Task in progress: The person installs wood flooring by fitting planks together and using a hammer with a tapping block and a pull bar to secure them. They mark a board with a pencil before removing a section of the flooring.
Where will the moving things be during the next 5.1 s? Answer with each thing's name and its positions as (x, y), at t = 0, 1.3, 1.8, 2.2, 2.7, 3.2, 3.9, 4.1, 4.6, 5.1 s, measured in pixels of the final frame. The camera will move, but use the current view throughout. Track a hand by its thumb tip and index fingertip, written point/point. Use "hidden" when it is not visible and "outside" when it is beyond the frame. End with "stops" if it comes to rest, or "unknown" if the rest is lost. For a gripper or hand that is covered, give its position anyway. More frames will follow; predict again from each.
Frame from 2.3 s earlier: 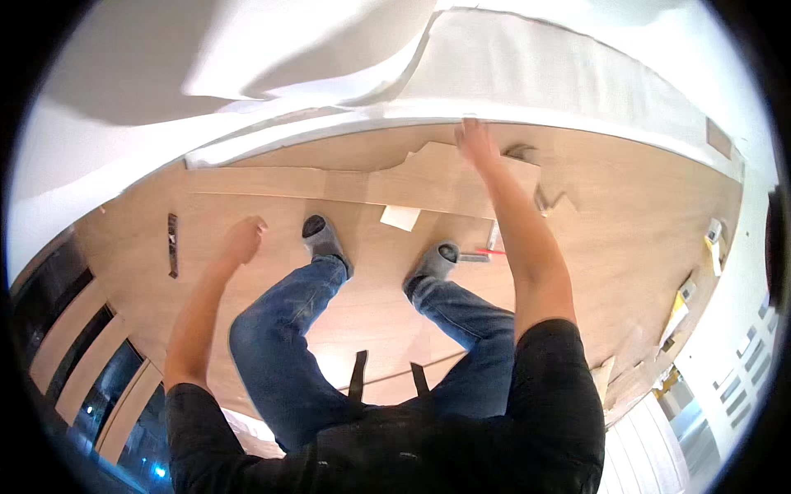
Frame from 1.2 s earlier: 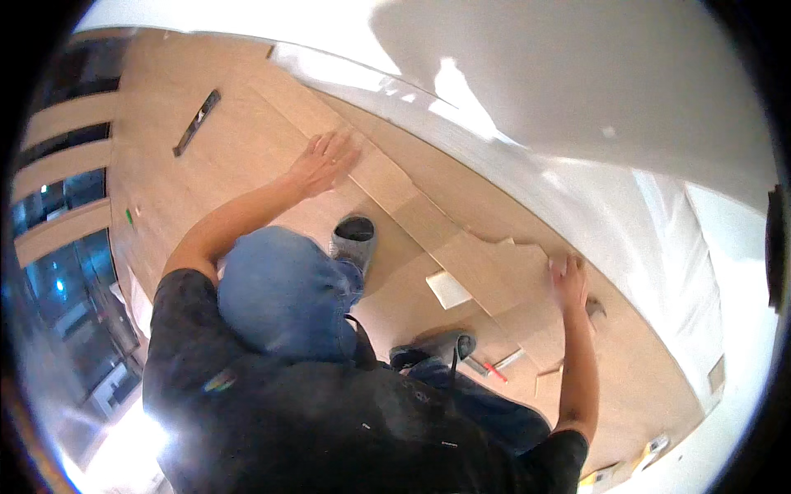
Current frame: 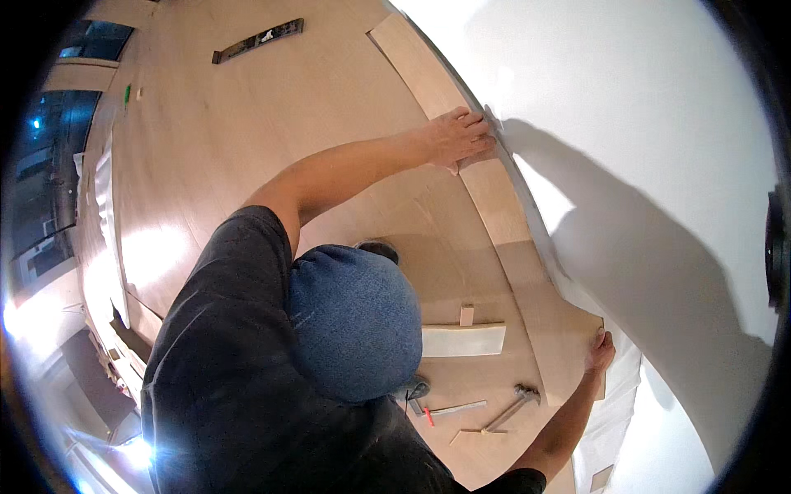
notched wood floor plank: (519, 259) (520, 262) (524, 260) (514, 253) (510, 249) (514, 252) (503, 226) (500, 229) (484, 209) (520, 244)
left hand: (457, 172)/(492, 143) (456, 176)/(490, 147) (466, 159)/(485, 135) (464, 133)/(479, 123) (463, 132)/(477, 119) (453, 129)/(469, 111) (451, 124)/(468, 103) (443, 126)/(463, 105) (417, 108)/(438, 96) (473, 149)/(491, 134)
right hand: (602, 328)/(599, 341) (600, 324)/(599, 333) (604, 320)/(606, 319) (600, 308)/(600, 311) (598, 301)/(600, 303) (595, 293)/(598, 296) (600, 288)/(599, 288) (592, 287)/(590, 285) (582, 271)/(585, 270) (609, 310)/(615, 308)

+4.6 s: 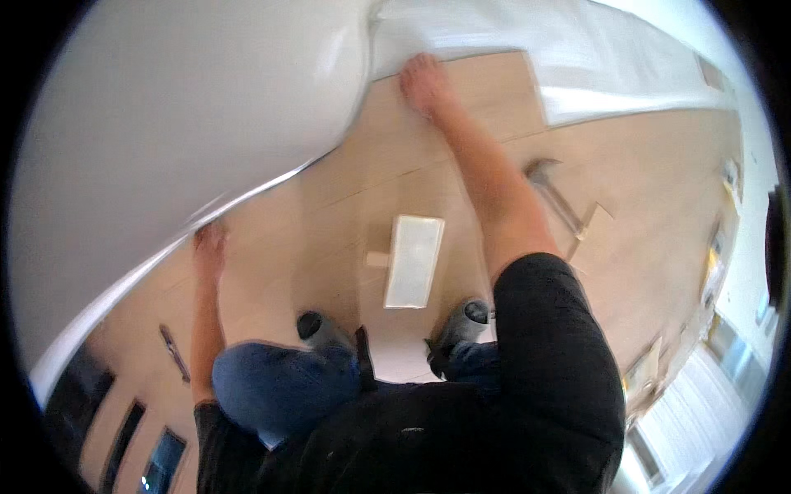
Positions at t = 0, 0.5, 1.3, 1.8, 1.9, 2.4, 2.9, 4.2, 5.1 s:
notched wood floor plank: (324, 183) (337, 172) (296, 208) (308, 196) (314, 200) (340, 186) (354, 177) (370, 201) (370, 201)
black metal pull bar: (174, 353) (174, 353) (174, 353) (174, 353) (174, 353) (174, 353) (174, 353) (201, 370) (242, 355)
claw hammer: (557, 198) (557, 198) (557, 198) (557, 198) (557, 198) (557, 198) (557, 198) (588, 206) (450, 330)
left hand: (225, 240)/(217, 222) (251, 205)/(241, 186) (218, 237)/(198, 228) (222, 233)/(206, 223) (220, 239)/(204, 229) (226, 229)/(208, 221) (244, 249)/(220, 244) (223, 337)/(212, 336) (258, 269)/(240, 265)
right hand: (402, 80)/(409, 72) (461, 46)/(465, 35) (470, 102)/(462, 59) (464, 89)/(471, 56) (454, 102)/(465, 73) (463, 103)/(455, 61) (437, 107)/(439, 62) (577, 200)/(571, 180) (435, 332)/(435, 313)

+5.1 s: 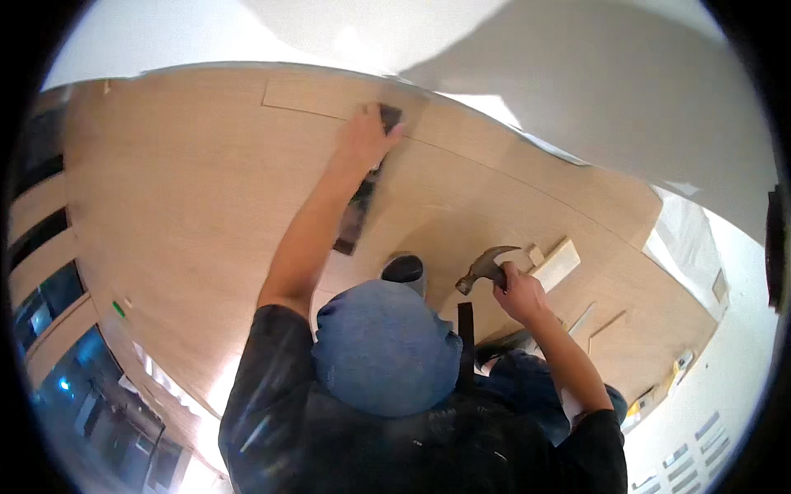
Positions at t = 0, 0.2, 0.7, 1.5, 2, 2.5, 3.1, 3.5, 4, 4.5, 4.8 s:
black metal pull bar: (368, 182) (383, 172) (379, 171) (380, 167) (376, 168) (378, 168) (374, 169) (381, 174) (352, 100) (342, 155) (338, 157)
claw hammer: (509, 288) (502, 284) (455, 257) (398, 237) (410, 217) (417, 209) (402, 227) (414, 247) (397, 224) (358, 227) (357, 227)
left hand: (386, 129)/(358, 112) (411, 115)/(380, 99) (403, 119)/(386, 88) (411, 123)/(406, 93) (406, 123)/(401, 92) (410, 125)/(407, 93) (408, 122)/(406, 93) (410, 127)/(388, 95) (366, 113)/(356, 82) (373, 109)/(363, 82) (375, 111)/(364, 81)
right hand: (493, 284)/(501, 269) (491, 281)/(501, 268) (442, 253)/(451, 241) (397, 236)/(408, 223) (403, 210)/(410, 208) (405, 206)/(417, 205) (392, 229)/(405, 225) (408, 250)/(421, 241) (390, 217)/(401, 215) (356, 215)/(366, 218) (358, 216)/(369, 217)

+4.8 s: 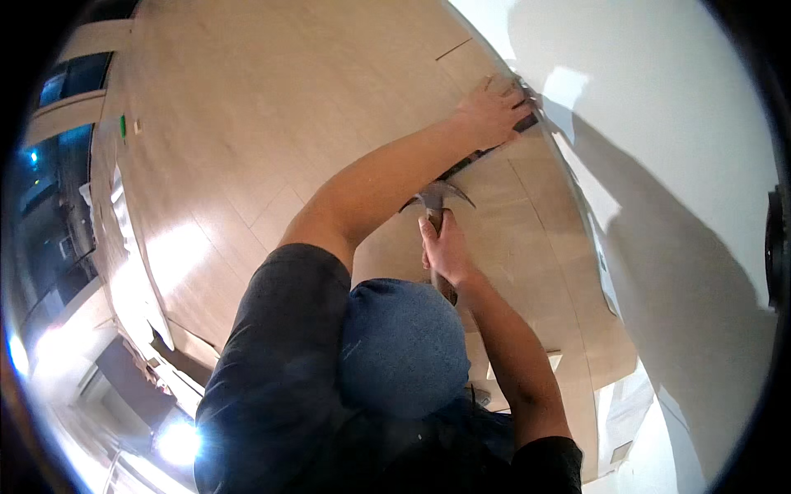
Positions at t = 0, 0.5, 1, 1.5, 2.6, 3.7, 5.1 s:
black metal pull bar: (471, 158) (467, 164) (462, 147) (462, 147) (433, 131) (415, 328) hidden
claw hammer: (438, 235) (437, 233) (487, 299) (491, 296) (491, 296) (491, 296) (527, 345)
white tapping block: (551, 362) (551, 362) (551, 362) (551, 362) (539, 414) (521, 398) (573, 374)
left hand: (517, 139)/(530, 107) (513, 139)/(527, 107) (486, 92)/(484, 59) (467, 93)/(482, 69) (444, 81)/(431, 47) (442, 282)/(434, 249) (516, 322)/(533, 318)
right hand: (432, 215)/(437, 221) (418, 218)/(426, 224) (480, 272)/(487, 277) (542, 284)/(569, 274) (505, 387)/(521, 375) (524, 402)/(533, 389) (523, 377)/(542, 361)

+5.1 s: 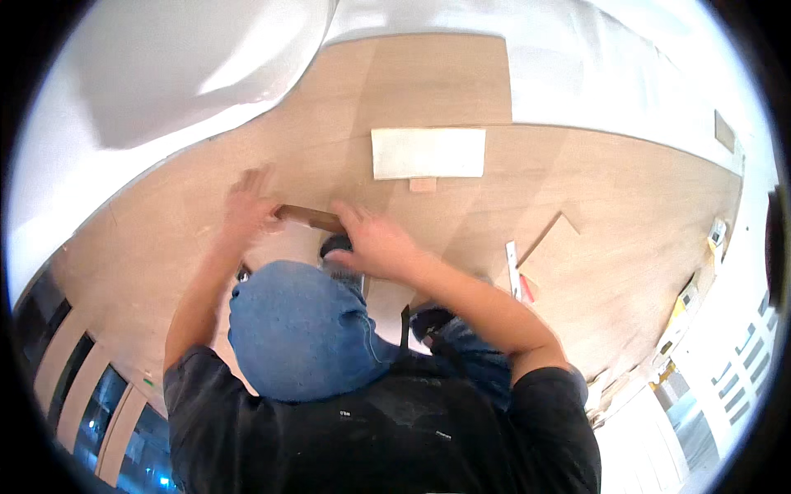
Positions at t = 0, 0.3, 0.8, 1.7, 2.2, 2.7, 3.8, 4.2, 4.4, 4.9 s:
black metal pull bar: hidden hidden hidden (248, 280) (257, 280) (408, 115) (423, 59) (422, 67) stops
claw hammer: (309, 219) (473, 190) (503, 232) (497, 238) (493, 197) (493, 197) (493, 197) (489, 196) (493, 215) (462, 112)
white tapping block: (428, 153) (430, 153) (422, 41) (416, 19) (416, 19) (416, 19) (436, 20) (433, 17) (431, 15) (422, 21)
left hand: (275, 223)/(276, 203) (400, 183)/(410, 135) (386, 73)/(398, 21) (353, 148)/(354, 122) (260, 258)/(244, 259) (439, 98)/(412, 79) (419, 21)/outside (424, 25)/outside stops
right hand: (342, 243)/(347, 203) (456, 204)/(468, 198) (491, 239)/(498, 245) (485, 238)/(500, 241) (445, 199)/(460, 178) (383, 196)/(419, 167) (416, 120)/(448, 89) (478, 180)/(508, 170) (495, 203)/(512, 199) (473, 117)/(473, 104)

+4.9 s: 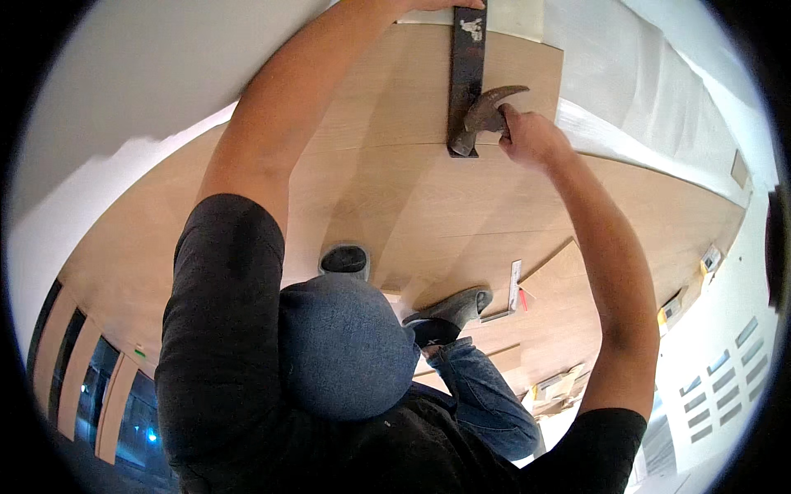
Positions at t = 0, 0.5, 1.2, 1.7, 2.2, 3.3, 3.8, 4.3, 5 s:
claw hammer: (507, 123) (516, 93) (519, 160) (506, 228) (492, 222) (492, 222) (492, 222) (502, 211) (508, 230)
white tapping block: (494, 15) (497, 26) (471, 7) stops
left hand: (474, 2)/outside (475, 7)/outside (461, 44)/outside (391, 121)/(378, 68) (254, 179)/(216, 158) (260, 258)/(225, 241) (220, 190)/(183, 184) (202, 181)/(170, 173) (241, 151)/(213, 126)
right hand: (514, 126)/(515, 108) (519, 102)/(523, 81) (505, 157)/(510, 139) (498, 226)/(507, 215) (429, 86)/(462, 51) (438, 71)/(473, 38) (455, 80)/(476, 47) (517, 256)/(532, 241) (511, 216)/(522, 196)

